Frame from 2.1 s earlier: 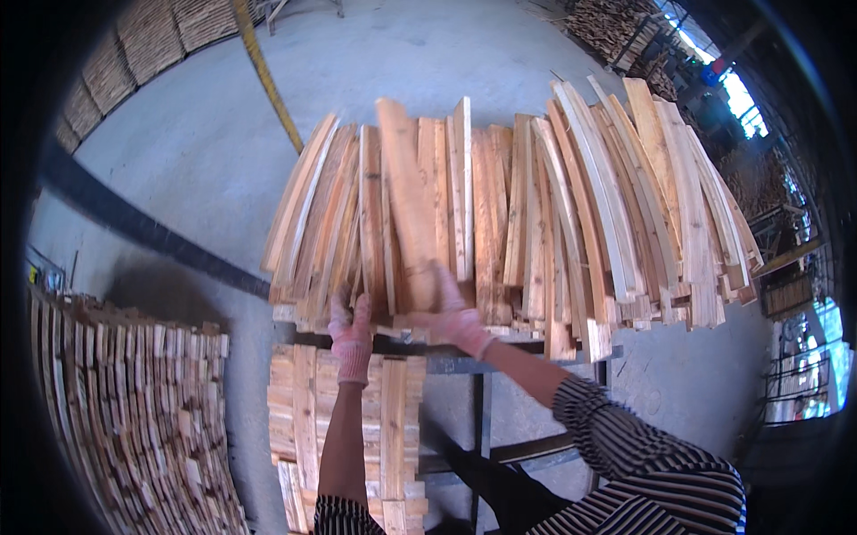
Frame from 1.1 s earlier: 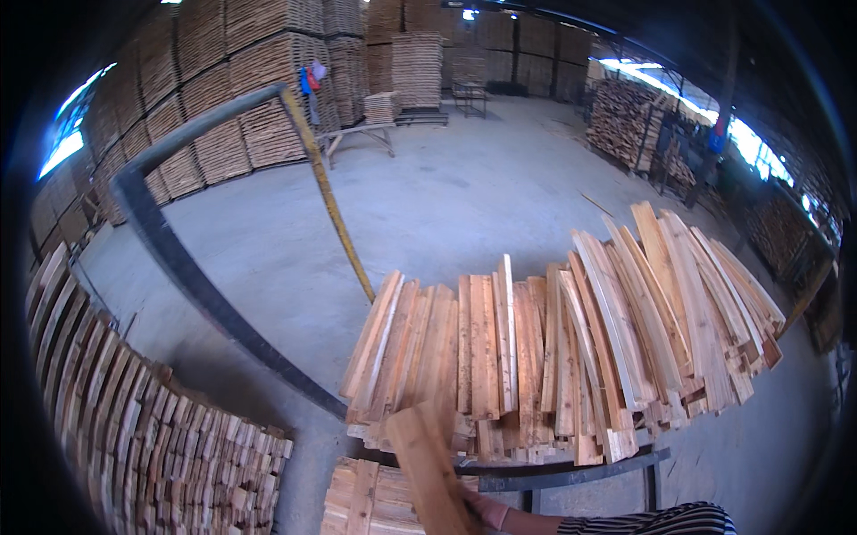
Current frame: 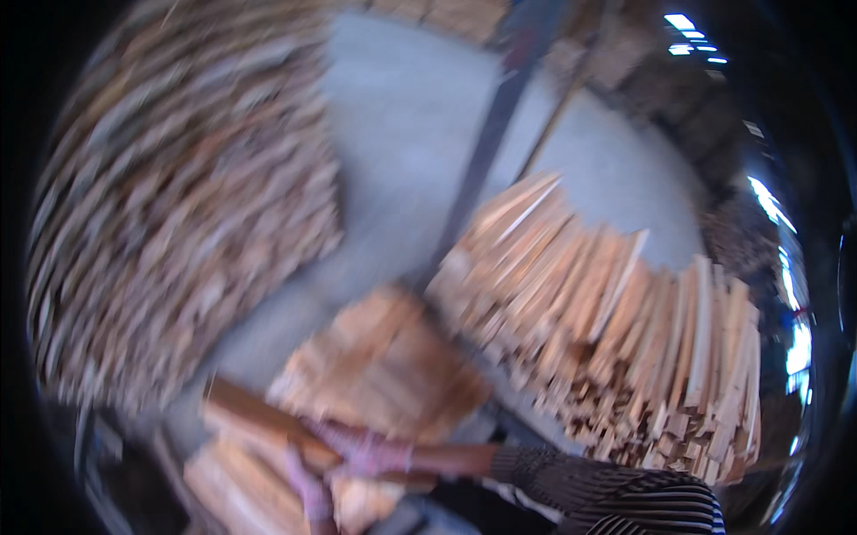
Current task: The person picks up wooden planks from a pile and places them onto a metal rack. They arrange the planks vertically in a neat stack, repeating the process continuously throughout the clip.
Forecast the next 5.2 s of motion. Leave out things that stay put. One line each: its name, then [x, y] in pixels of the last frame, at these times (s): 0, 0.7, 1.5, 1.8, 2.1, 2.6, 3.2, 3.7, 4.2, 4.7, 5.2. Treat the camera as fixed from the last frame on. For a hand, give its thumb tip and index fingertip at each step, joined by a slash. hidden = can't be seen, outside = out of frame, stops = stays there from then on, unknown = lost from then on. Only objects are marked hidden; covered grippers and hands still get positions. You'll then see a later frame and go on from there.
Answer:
bunch of wooden planks: [284, 428] [259, 514] [264, 495] [297, 437] [303, 438] [313, 448] hidden hidden hidden hidden hidden
bunch of brown wooden planks: hidden hidden hidden hidden hidden hidden [562, 276] [603, 337] [467, 423] [312, 467] [308, 419]
left hand: [290, 443]/[291, 430] [245, 507]/[250, 499] [246, 482]/[255, 476] [240, 490]/[231, 486] [209, 506]/[217, 510] [222, 475]/[208, 478] [356, 415]/[346, 416] [528, 349]/[545, 368] [456, 421]/[468, 418] [285, 463]/[294, 459] [324, 457]/[306, 449]
right hand: [330, 468]/[307, 421] [270, 490]/[274, 456] [280, 506]/[274, 472] [298, 463]/[304, 433] [311, 462]/[316, 432] [319, 461]/[319, 431] [496, 312]/[539, 302] [610, 399]/[592, 379] [463, 467]/[485, 423] [338, 448]/[342, 417] [326, 455]/[330, 425]

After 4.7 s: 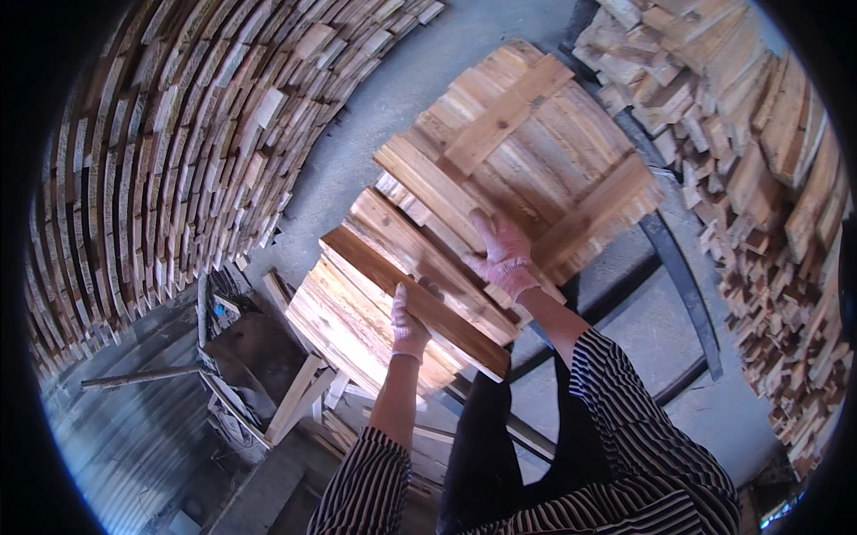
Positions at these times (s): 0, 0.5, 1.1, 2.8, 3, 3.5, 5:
bunch of brown wooden planks: [428, 288] [427, 222] [473, 221] [473, 221] [473, 221] [473, 221] hidden
bunch of mixed wooden planks: outside outside outside [755, 132] [690, 102] [351, 334] [473, 217]
left hand: [398, 283]/[413, 274] [447, 271]/[431, 260] [449, 207]/[418, 195] [749, 123]/[729, 131] [677, 145]/[666, 138] [409, 342]/[408, 325] [435, 203]/[462, 196]
right hand: [465, 259]/[473, 216] [445, 272]/[455, 229] [544, 193]/[585, 167] [738, 266]/[741, 209] [708, 299]/[719, 216] [417, 338]/[416, 274] [501, 200]/[508, 158]

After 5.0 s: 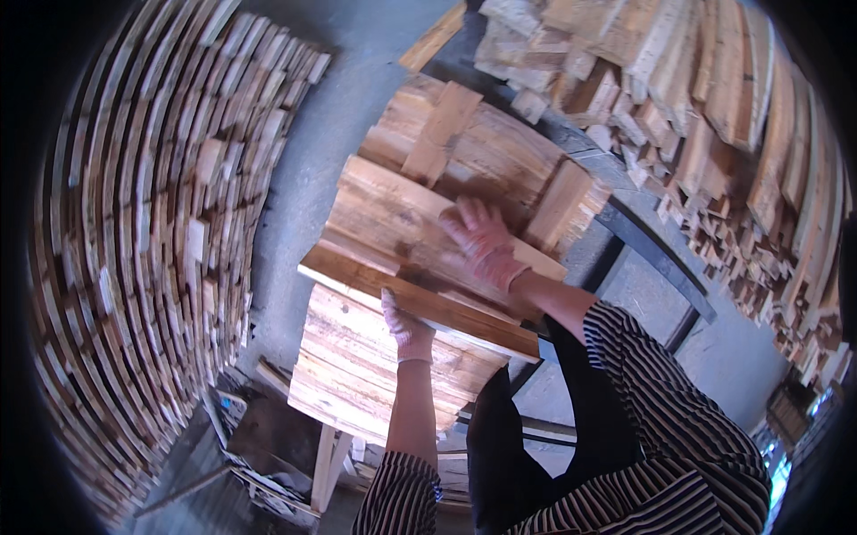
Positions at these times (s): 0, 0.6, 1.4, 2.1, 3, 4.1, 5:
bunch of mixed wooden planks: [422, 294] [484, 189] [545, 192] [545, 192] hidden hidden hidden
bunch of tan wooden planks: hidden outside outside outside [439, 206] [452, 287] [443, 263]
left hand: [382, 285]/[407, 263] [466, 261]/[407, 241] [626, 56]/outside [594, 6]/outside [484, 383]/[431, 315] [401, 271]/[430, 251] [400, 235]/[444, 215]
right hand: [445, 260]/[438, 216] [475, 218]/[476, 180] [629, 203]/[623, 170] [680, 217]/[652, 170] [507, 400]/[500, 266] [504, 188]/[501, 150] [492, 147]/[478, 127]

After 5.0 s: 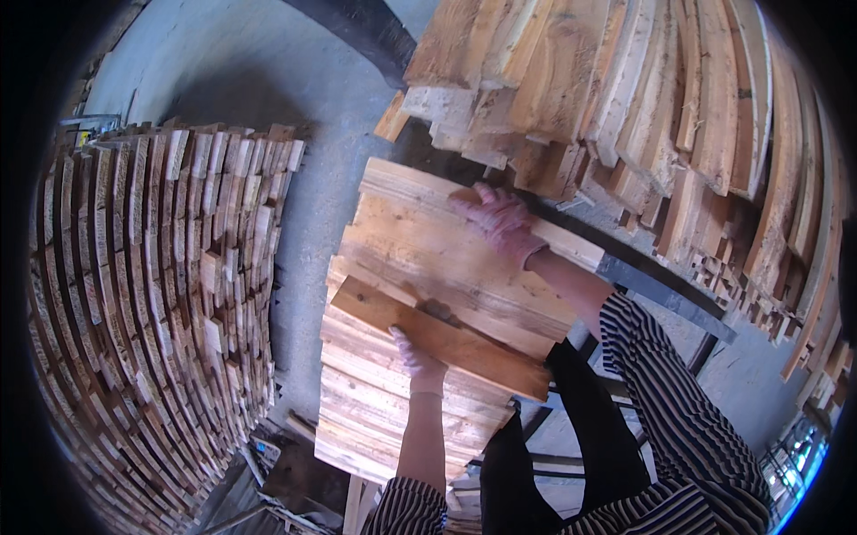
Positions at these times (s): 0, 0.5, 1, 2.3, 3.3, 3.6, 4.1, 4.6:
bunch of tan wooden planks: [439, 337] [495, 277] [658, 264] hidden hidden hidden hidden hidden
bunch of light wooden planks: [455, 40] [455, 40] [454, 11] [461, 310] [380, 323] [385, 330] [436, 437] [449, 451]
left hand: [390, 325]/[432, 299] [475, 243]/[452, 201] [522, 38]/[455, 8] [480, 522]/[422, 425] [359, 422]/[325, 406] [364, 409]/[329, 390] [432, 444]/[413, 433] [451, 463]/[433, 448]
right hand: [475, 223]/[460, 203] [505, 372]/[520, 278] [643, 347]/[648, 276] [470, 493]/[459, 406] [398, 285]/[355, 269] [396, 282]/[353, 265] [468, 432]/[426, 419] [472, 434]/[456, 421]

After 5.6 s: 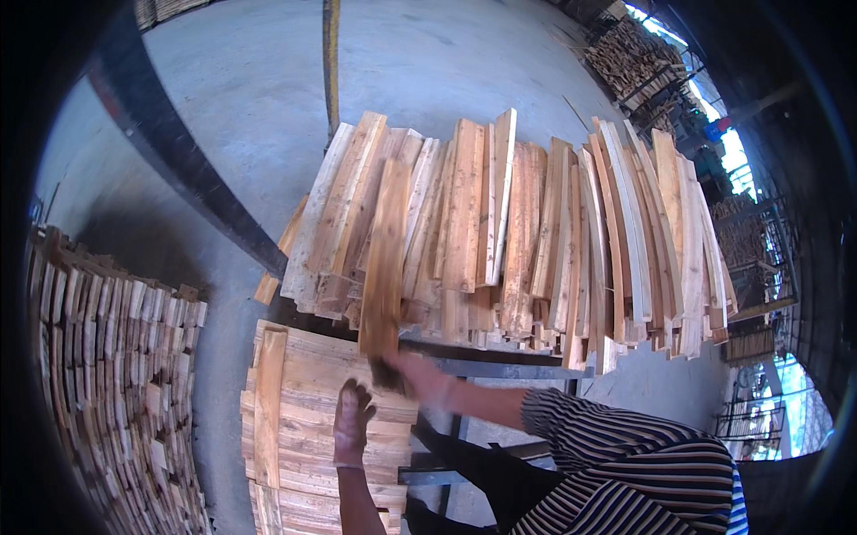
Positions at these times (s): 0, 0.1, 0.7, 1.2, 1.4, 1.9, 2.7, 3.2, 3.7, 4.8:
golden brown wooden plank: [384, 261] [378, 314] [398, 457] [394, 442] [392, 441] [390, 435] [393, 421] stops
thin pale wooden plank: hidden hidden hidden hidden hidden hidden [656, 230] [667, 237] [655, 236] [725, 251]
pale-edged wooden plank: hidden hidden hidden hidden hidden hidden hidden [667, 229] [667, 229] [678, 247]
left hand: [361, 394]/[365, 383] [384, 381]/[385, 369] [418, 523]/[408, 505] outside outside outside [390, 503]/[361, 492] [383, 514]/[354, 502] [373, 507]/[348, 498] [625, 305]/[588, 278]
right hand: [390, 355]/[380, 356] [403, 413]/[398, 409] [405, 483]/[387, 503] [386, 458]/[368, 468] [385, 458]/[368, 469] [388, 458]/[370, 466] [482, 441]/[483, 400] [651, 286]/[667, 276] [651, 296]/[655, 284] [681, 320]/[672, 302]

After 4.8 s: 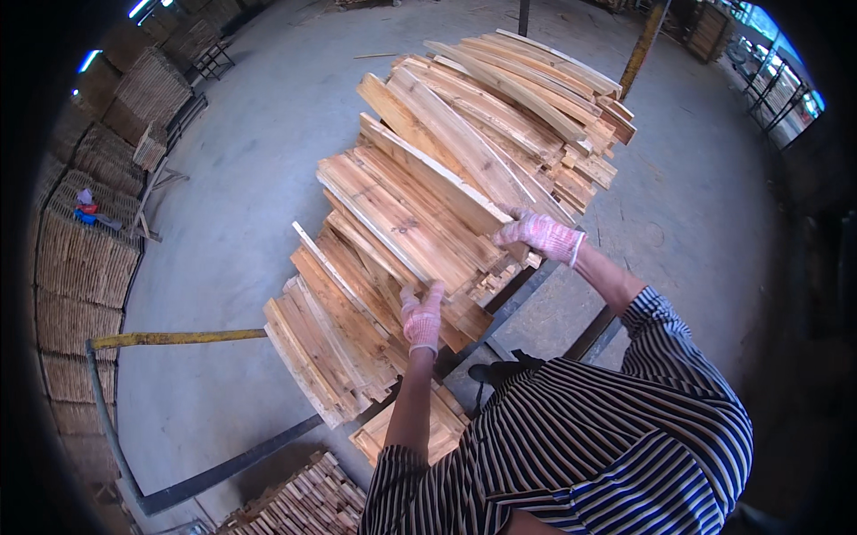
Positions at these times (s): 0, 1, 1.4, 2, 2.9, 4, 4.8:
pale-edged wooden plank: [442, 177] [419, 172] [419, 172] hidden hidden hidden hidden
bunch of wide pale wooden planks: [391, 221] [371, 217] [392, 292] [364, 483] [429, 528] [494, 517] [492, 511]
left hand: [442, 283]/[410, 285] [415, 266]/[405, 271] [422, 365]/[430, 356] [439, 516]/[405, 516] [456, 524]/[447, 515] [500, 524]/[503, 527] [526, 527]/outside
right hand: [493, 245]/[495, 210] [416, 260]/[413, 256] [406, 293]/[412, 287] [439, 508]/[404, 482] [464, 515]/[434, 509] [496, 498]/[464, 495] [463, 482]/[438, 479]

